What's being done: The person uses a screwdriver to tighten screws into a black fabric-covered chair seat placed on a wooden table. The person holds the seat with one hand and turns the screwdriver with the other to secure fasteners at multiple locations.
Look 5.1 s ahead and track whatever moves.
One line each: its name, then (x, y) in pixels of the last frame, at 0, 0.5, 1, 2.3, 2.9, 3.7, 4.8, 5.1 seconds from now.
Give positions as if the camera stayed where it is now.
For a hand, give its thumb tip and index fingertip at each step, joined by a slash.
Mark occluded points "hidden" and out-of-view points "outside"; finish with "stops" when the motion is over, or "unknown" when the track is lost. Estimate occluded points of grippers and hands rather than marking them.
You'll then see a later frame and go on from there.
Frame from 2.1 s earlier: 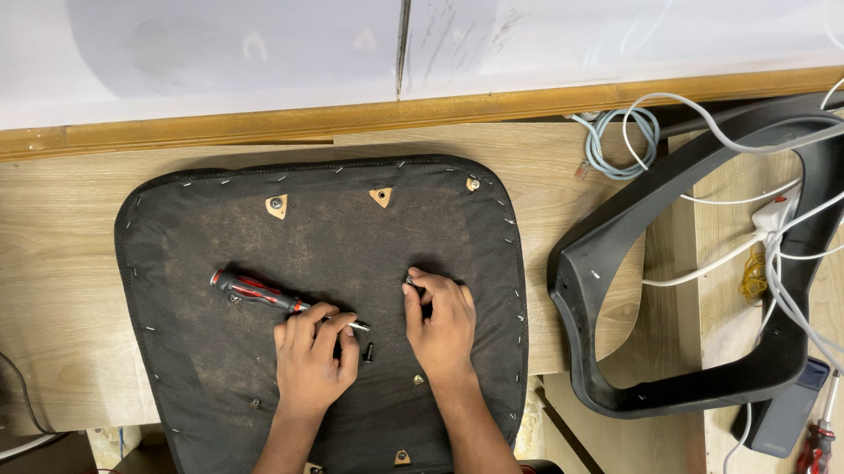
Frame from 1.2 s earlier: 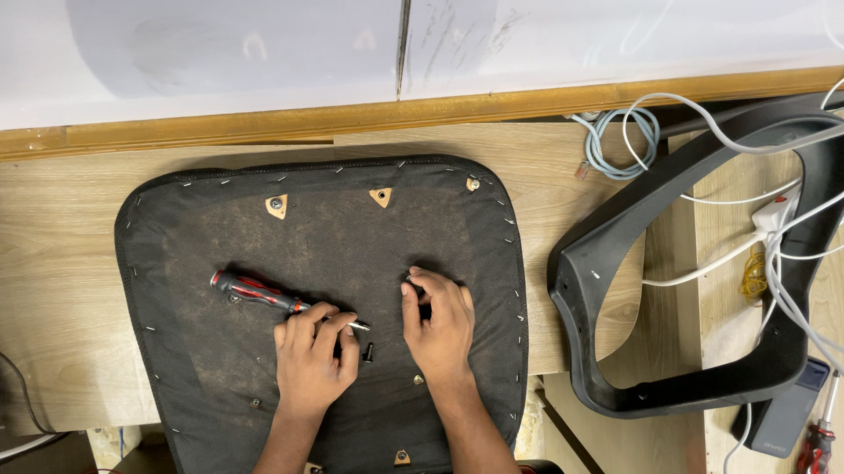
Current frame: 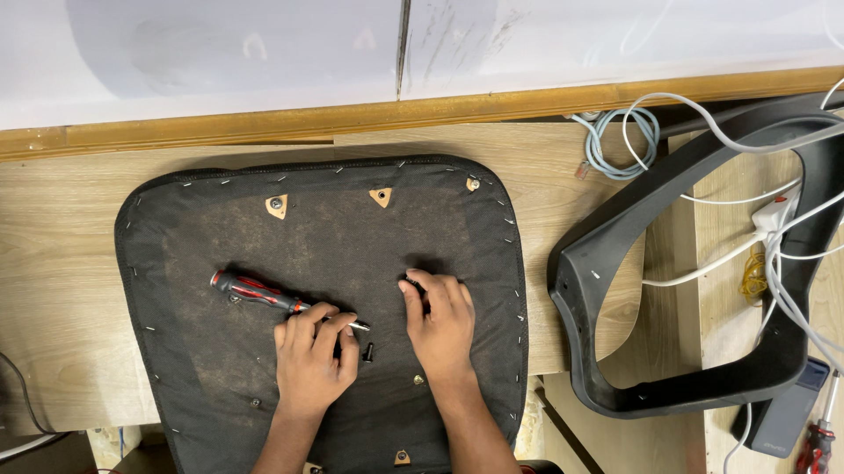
red and black screwdriver: (275, 299) (275, 299) (275, 299) (277, 299) (276, 299) (277, 301) (276, 303) (318, 282)
right hand: (403, 282)/(411, 272) (403, 278)/(415, 269) (400, 268)/(418, 260) (393, 272)/(426, 258) (396, 273)/(424, 258) (396, 274)/(419, 265) (337, 322)/(338, 303) (353, 324)/(365, 329)

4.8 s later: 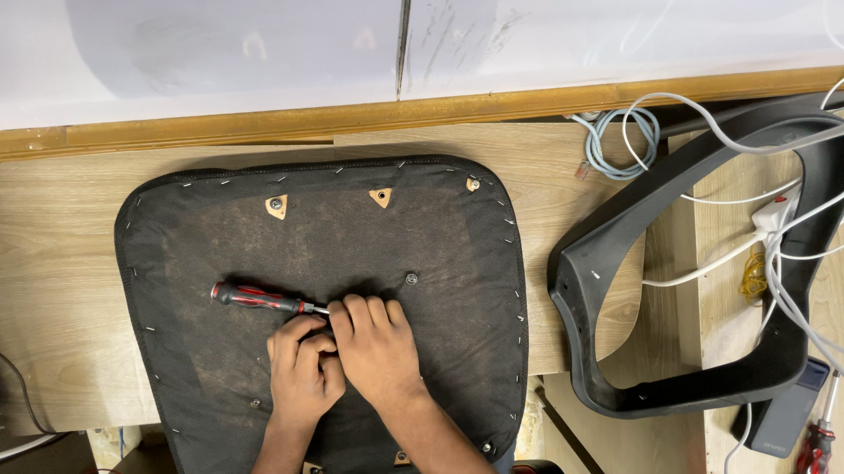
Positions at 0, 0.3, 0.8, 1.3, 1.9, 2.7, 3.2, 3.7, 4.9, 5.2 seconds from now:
red and black screwdriver: (277, 302) (318, 280) (470, 283) (463, 329) (464, 297) (449, 305) (421, 298) (444, 293) (459, 316) (457, 298)
left hand: (323, 348)/(331, 342) (350, 359)/(346, 347) (373, 342)/(364, 334) (421, 316)/(411, 280) (419, 315)/(407, 278) (413, 318)/(402, 284) (411, 321)/(399, 288) (413, 320)/(401, 287) (415, 328)/(415, 308) (416, 328)/(414, 306)
right hand: (338, 321)/(338, 302) (353, 323)/(366, 328) (419, 285)/(415, 281) (422, 287)/(416, 282) (421, 280)/(417, 276) (417, 286)/(415, 278) (407, 280)/(402, 274) (408, 280)/(413, 270) (418, 294)/(414, 278) (413, 282)/(411, 273)

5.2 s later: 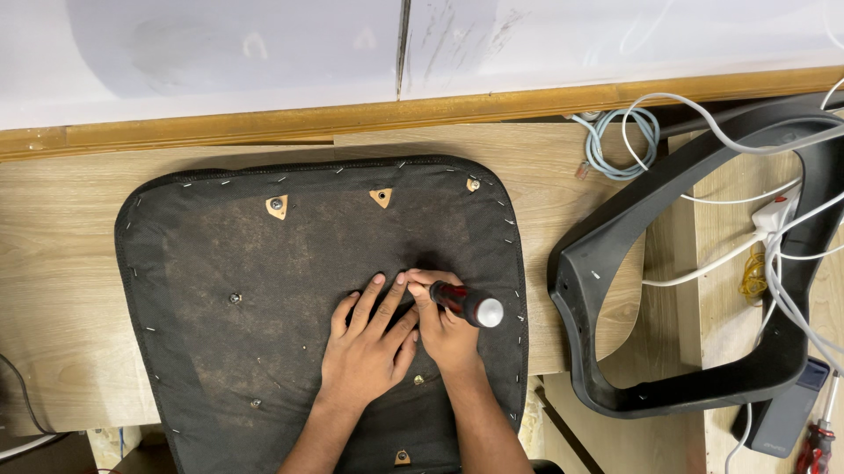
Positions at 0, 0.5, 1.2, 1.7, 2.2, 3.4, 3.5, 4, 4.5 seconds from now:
red and black screwdriver: (456, 299) (435, 301) (397, 302) (438, 310) (430, 301) (429, 301) (445, 284) (456, 289) (437, 293)

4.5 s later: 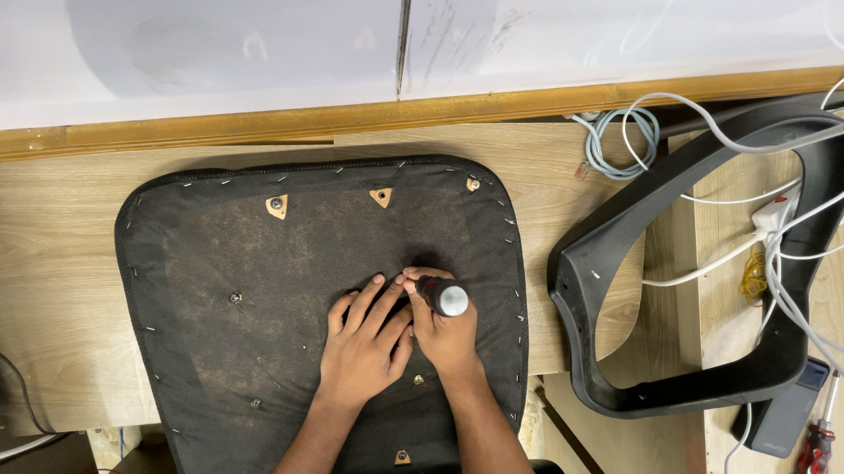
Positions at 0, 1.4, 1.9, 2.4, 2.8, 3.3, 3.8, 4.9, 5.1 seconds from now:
red and black screwdriver: (437, 292) (437, 299) (434, 297) (423, 299) (374, 252) (426, 287) (451, 304) (449, 312) (452, 305)
left hand: (411, 326)/(409, 307) (409, 329)/(410, 309) (409, 329)/(409, 309) (410, 330)/(407, 313) (406, 327)/(405, 315) (409, 328)/(409, 305) (416, 314)/(406, 284) stops

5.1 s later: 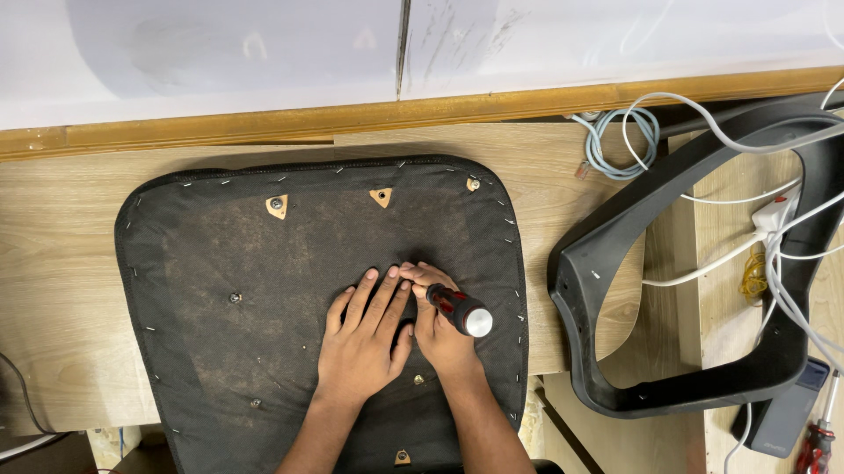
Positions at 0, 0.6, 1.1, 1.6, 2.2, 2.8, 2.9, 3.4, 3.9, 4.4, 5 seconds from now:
red and black screwdriver: (452, 305) (426, 325) (398, 318) (437, 305) (442, 303) (421, 316) (426, 321) (421, 315) (455, 316) (431, 328) (408, 333)
right hand: (418, 283)/(409, 276) (397, 312)/(409, 285) (410, 284)/(403, 276) (417, 285)/(407, 277) (409, 286)/(409, 277) (399, 287)/(406, 277) (401, 290)/(406, 277) (408, 294)/(411, 275) (411, 289)/(414, 281) (403, 292)/(416, 281) (401, 290)/(413, 285)

